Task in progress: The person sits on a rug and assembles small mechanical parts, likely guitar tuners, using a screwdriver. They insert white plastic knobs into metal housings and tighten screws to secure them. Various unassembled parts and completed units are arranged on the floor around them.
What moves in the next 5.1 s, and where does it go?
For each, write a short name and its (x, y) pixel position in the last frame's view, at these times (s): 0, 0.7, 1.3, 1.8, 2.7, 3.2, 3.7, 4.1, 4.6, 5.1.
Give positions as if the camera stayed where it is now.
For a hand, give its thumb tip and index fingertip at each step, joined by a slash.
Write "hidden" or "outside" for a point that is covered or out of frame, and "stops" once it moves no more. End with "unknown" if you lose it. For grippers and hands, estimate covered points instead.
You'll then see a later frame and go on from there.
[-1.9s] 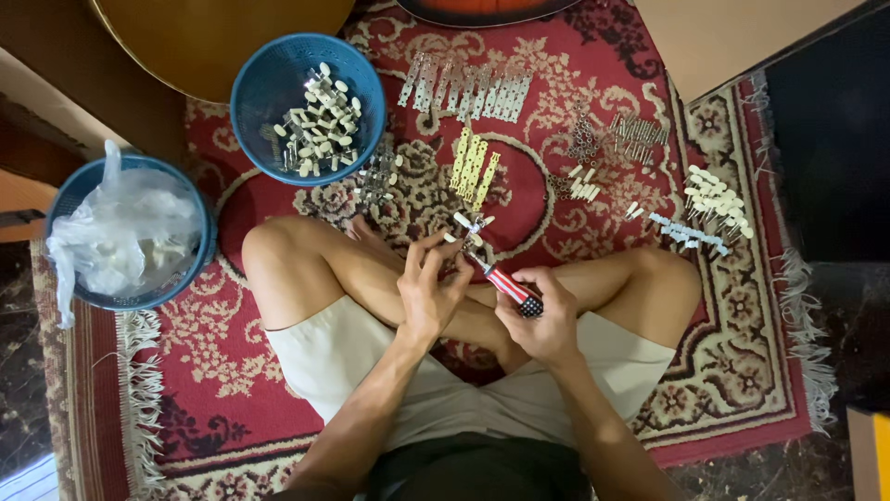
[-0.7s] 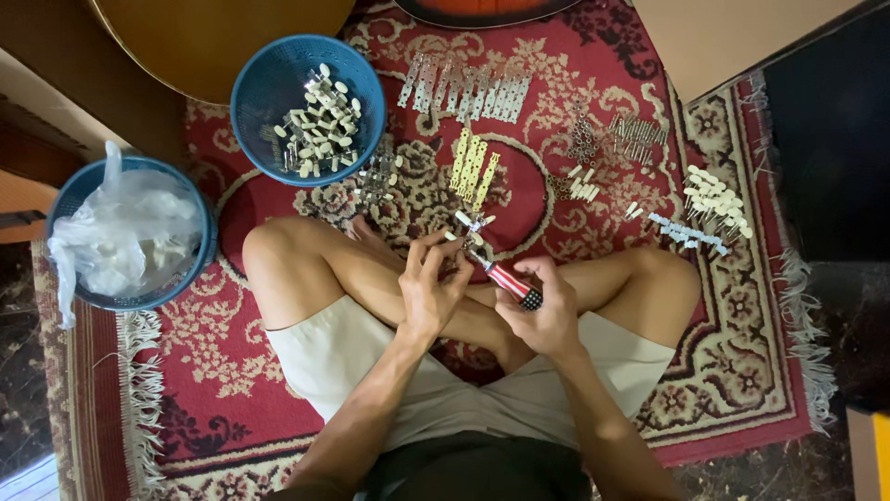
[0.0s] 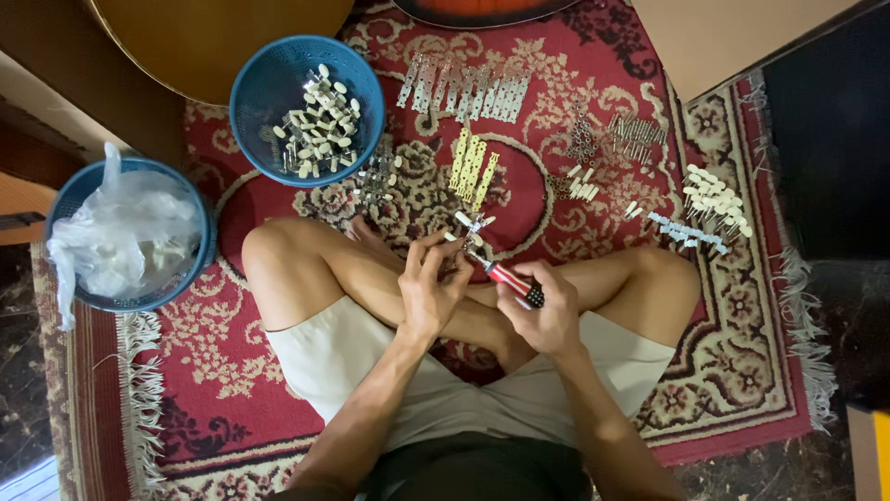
left hand: (458, 256)/(460, 247) (457, 256)/(460, 247) (458, 255)/(462, 246) (459, 256)/(463, 247) (460, 257)/(464, 248) (461, 259)/(465, 248) (465, 259)/(458, 236) (461, 257)/(458, 229) (456, 252)/(458, 242) (457, 253)/(460, 249)
right hand: (501, 287)/(515, 272) (500, 294)/(515, 276) (495, 291)/(513, 270) (499, 294)/(514, 273) (500, 296)/(515, 278) (502, 295)/(521, 273) (500, 288)/(506, 274) (496, 287)/(499, 268) (503, 278)/(501, 263) (500, 280)/(490, 262)

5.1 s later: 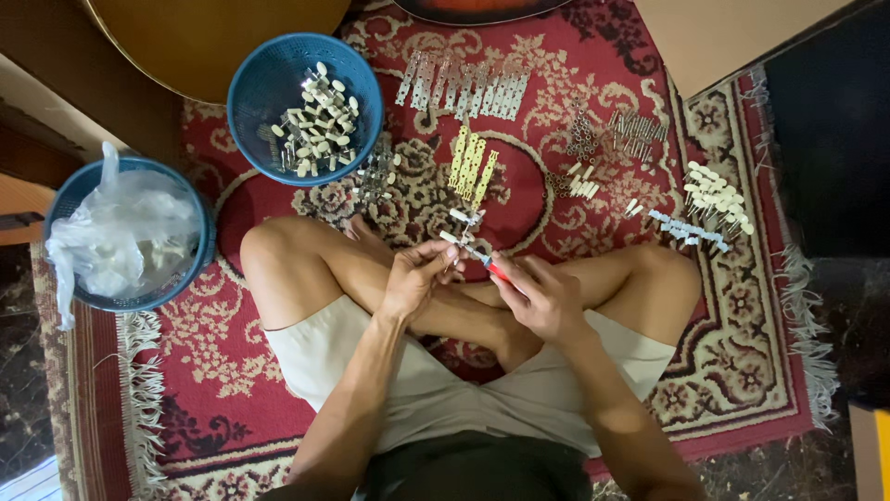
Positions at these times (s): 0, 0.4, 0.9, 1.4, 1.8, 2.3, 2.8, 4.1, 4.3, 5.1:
stars-and-stripes screwdriver: (501, 273) (501, 271) (484, 272) (481, 274) (483, 276) (499, 260) (523, 241) (537, 244) stops
metal guitar tuner assembly: (466, 231) (471, 232) (465, 229) (459, 228) (458, 228) (433, 211) (455, 214) (450, 200) (462, 205) (469, 211)
tuning key with white knob: hidden hidden hidden hidden hidden hidden hidden (616, 189) (504, 235) (471, 237)
left hand: (458, 249)/(461, 245) (461, 249)/(463, 240) (460, 252)/(462, 244) (452, 248)/(453, 241) (451, 247)/(452, 240) (431, 229)/(443, 230) (447, 242)/(454, 236) (456, 229)/(456, 221) (458, 236)/(459, 226) (462, 245)/(466, 233)
right hand: (501, 276)/(491, 257) (500, 275)/(494, 261) (487, 278)/(485, 261) (480, 276)/(478, 259) (475, 277)/(475, 259) (496, 267)/(499, 253) (538, 231)/(547, 231) (620, 188)/(626, 178) (505, 237)/(509, 226) (472, 241)/(469, 232)

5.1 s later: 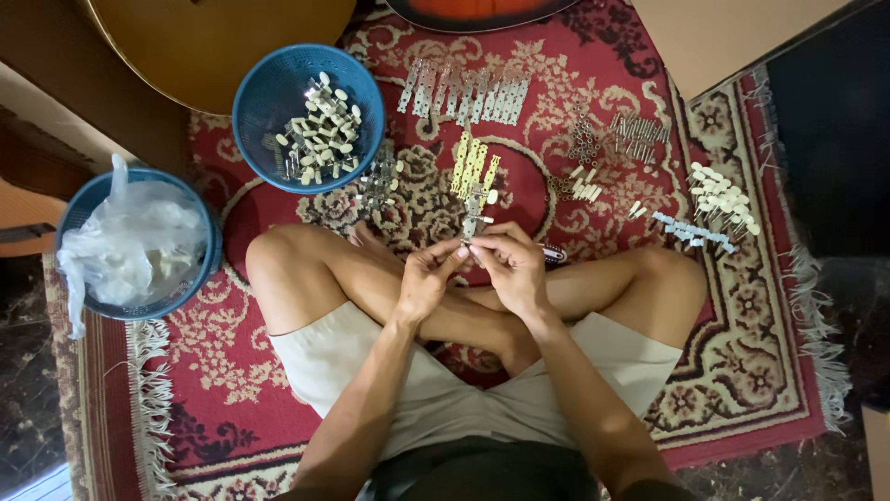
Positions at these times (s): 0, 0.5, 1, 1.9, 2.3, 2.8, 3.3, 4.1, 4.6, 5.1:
right hand: (474, 248)/(472, 239) (476, 249)/(478, 236) (473, 245)/(470, 235) (475, 258)/(481, 239) (671, 200)/(670, 191) (654, 220)/(650, 208) (648, 223)/(641, 217) (645, 222)/(651, 212) (646, 225)/(648, 218) (646, 225)/(640, 210)

